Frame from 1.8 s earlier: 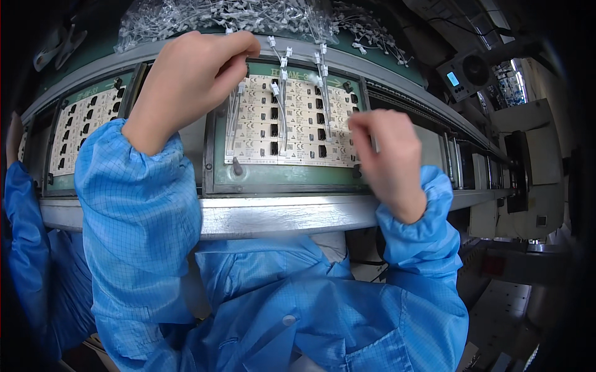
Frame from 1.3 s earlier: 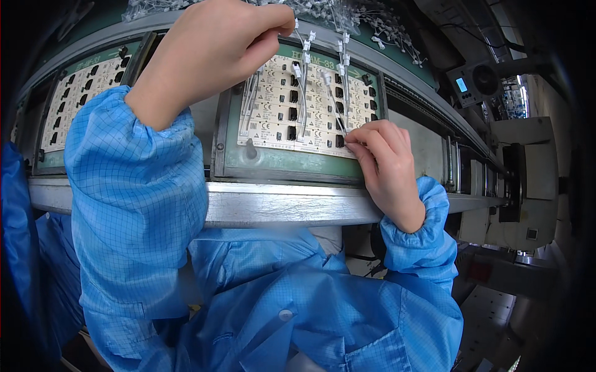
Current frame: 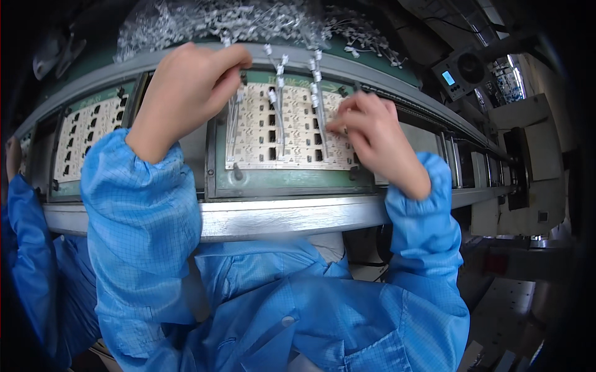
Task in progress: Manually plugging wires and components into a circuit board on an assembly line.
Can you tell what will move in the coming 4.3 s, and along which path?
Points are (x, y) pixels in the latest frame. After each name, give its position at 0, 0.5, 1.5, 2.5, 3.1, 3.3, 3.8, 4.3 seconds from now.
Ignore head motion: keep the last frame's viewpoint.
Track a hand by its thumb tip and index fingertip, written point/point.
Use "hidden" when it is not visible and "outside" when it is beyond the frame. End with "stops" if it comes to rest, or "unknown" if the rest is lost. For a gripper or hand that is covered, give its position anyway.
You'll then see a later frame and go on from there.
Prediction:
white wire with connector: (318, 71) (317, 70) (323, 84) (322, 90) (328, 85) (329, 85) (332, 85) (334, 87)
white wire with connector: hidden hidden hidden (242, 36) (237, 48) (234, 54) (222, 63) (224, 67)
left hand: (236, 67)/(245, 60) (272, 61)/(255, 50) (303, 82)/(305, 82) (254, 35)/(245, 31) (239, 47)/(238, 39) (245, 51)/(249, 44) (235, 54)/(241, 43) (234, 54)/(237, 33)
right hand: (359, 124)/(333, 112) (325, 59)/(320, 48) (337, 70)/(332, 60) (344, 83)/(346, 84) (342, 77)/(341, 72) (343, 79)/(342, 73) (345, 82)/(345, 77) (346, 81)/(348, 75)

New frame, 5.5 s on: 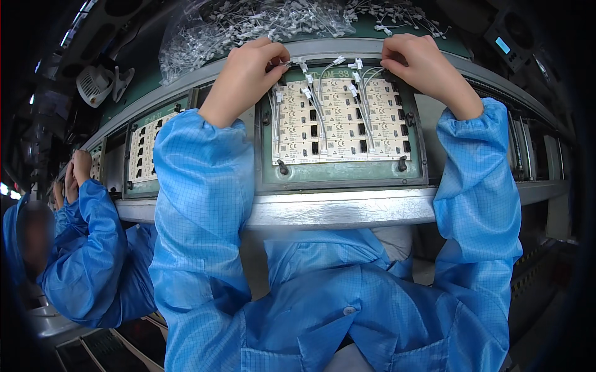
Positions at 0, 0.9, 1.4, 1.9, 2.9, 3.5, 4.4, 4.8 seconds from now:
white wire with connector: (284, 68) (308, 73) (305, 77) (295, 76) (276, 73) stops
left hand: (285, 65)/(285, 59) (289, 72)/(303, 68) (302, 74)/(305, 70) (289, 70)/(301, 66) (268, 47)/(279, 38) (268, 50)/(280, 43) (274, 54)/(282, 48) (277, 58)/(286, 51)
right hand: (386, 61)/(389, 56) (387, 58)/(391, 55) (389, 61)/(389, 57) (392, 60)/(385, 56) (394, 65)/(389, 60) (398, 55)/(391, 52) (396, 65)/(395, 58) (395, 64)/(393, 59)

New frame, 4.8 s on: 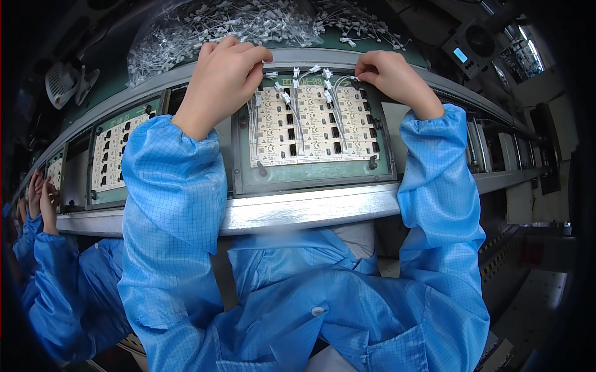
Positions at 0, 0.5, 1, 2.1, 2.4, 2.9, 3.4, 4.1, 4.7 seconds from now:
green carrier tray with circuit board: (314, 124) (314, 124) (314, 124) (422, 119) (476, 130) (503, 133) (508, 127) (528, 147) (528, 147)
green carrier tray with circuit board: (114, 153) (114, 153) (114, 153) (114, 153) (114, 153) hidden hidden (124, 147) (227, 119)
left hand: (258, 64)/(266, 58) (257, 67)/(265, 61) (241, 45)/(248, 37) (190, 61)/(196, 54) (187, 71)/(196, 59) (219, 191)/(213, 168) (215, 162)/(204, 146) (90, 163)/(86, 171) (167, 149)/(158, 147)
right hand: (361, 75)/(360, 70) (356, 73)/(355, 65) (344, 56)/(341, 49) (399, 121)/(401, 87) (473, 129)/(484, 122) (500, 142)/(511, 141) (505, 133)/(510, 130) (413, 75)/(411, 69) (359, 37)/(359, 31)

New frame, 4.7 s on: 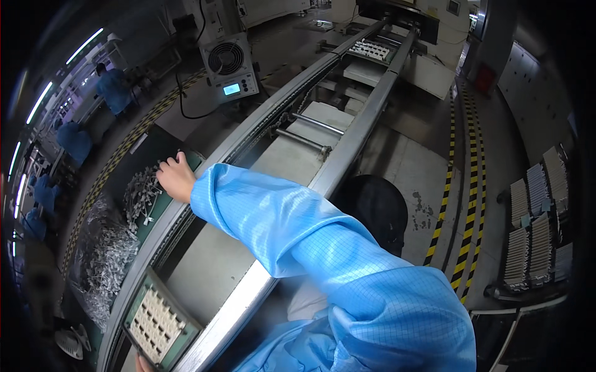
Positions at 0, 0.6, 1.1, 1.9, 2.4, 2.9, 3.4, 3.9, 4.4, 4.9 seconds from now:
green carrier tray with circuit board: (156, 324) (193, 286) stops
white wire with connector: hidden (176, 165) (166, 172) (140, 171) (143, 268) (147, 265) stops
white wire with connector: hidden hidden (127, 216) (100, 288) (103, 299) (104, 304) hidden hidden hidden hidden
left hand: (146, 362)/(145, 361) (145, 233)/(142, 221) (126, 214)/(123, 212) (110, 290)/(113, 285) (108, 293)/(106, 275) (115, 295)/(118, 292) (104, 300)/(109, 295) (119, 297)/(117, 290) (132, 296)/(132, 290) (138, 297)/(137, 292)
right hand: (167, 183)/(163, 177) (187, 164)/(186, 164) (171, 165)/(171, 162) (152, 154)/(147, 148) (162, 268)/(159, 264) (170, 269)/(170, 264) (172, 271)/(168, 270) (159, 233)/(154, 233) (141, 179)/(138, 173) (130, 181)/(133, 173)

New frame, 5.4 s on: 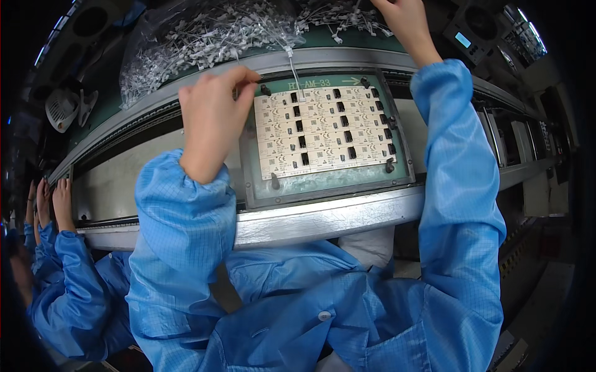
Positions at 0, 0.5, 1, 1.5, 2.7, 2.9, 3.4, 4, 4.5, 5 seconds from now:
white wire with connector: (359, 5) (355, 41) (372, 46) (388, 21) (335, 69) (336, 69) (336, 68) (339, 72) (336, 71) (343, 69)
white wire with connector: hidden hidden hidden hidden (262, 60) (278, 68) (264, 52) (266, 55) (248, 53) (264, 74)
left hand: (248, 87)/(251, 80) (251, 102)/(252, 100) (255, 106)/(257, 101) (307, 62)/(311, 55) (245, 73)/(247, 63) (261, 87)/(265, 78) (249, 74)/(250, 66) (257, 74)/(258, 66) (243, 71)/(242, 66) (267, 107)/(266, 106)
right hand: outside (378, 55)/(366, 41) (419, 61)/(408, 51) (398, 32)/(393, 28) (356, 96)/(355, 92) (361, 98)/(360, 94) (361, 100)/(357, 96) (363, 98)/(363, 95) (366, 97)/(354, 96) (339, 34)/(340, 33)

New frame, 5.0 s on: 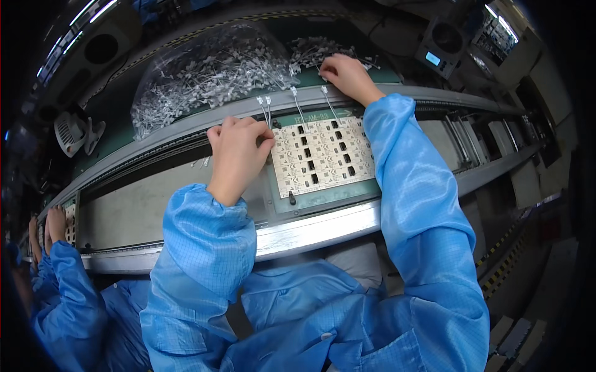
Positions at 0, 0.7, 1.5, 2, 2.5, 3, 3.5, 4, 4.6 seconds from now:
white wire with connector: (264, 113) (266, 117) (264, 124) (267, 128) stops
white wire with connector: (321, 74) (334, 63) (340, 68) (353, 62) (356, 56) (345, 48) (302, 113) (307, 115) (308, 118)
white wire with connector: hidden hidden hidden hidden hidden (282, 68) (234, 98) (251, 104) (257, 99)
left hand: (268, 142)/(267, 141) (265, 150)/(264, 149) (261, 150)/(258, 149) (265, 167)/(265, 156) (314, 75)/(301, 65) (290, 58)/(281, 57) (205, 84)/(216, 78) (242, 84)/(237, 90) (246, 87)/(246, 86)
right hand: (322, 73)/(323, 72) (337, 44)/(339, 33) (340, 55)/(334, 52) (360, 46)/(351, 42) (361, 44)/(349, 39) (354, 43)/(347, 41) (313, 125)/(315, 120) (323, 137)/(323, 134) (325, 140)/(326, 136)

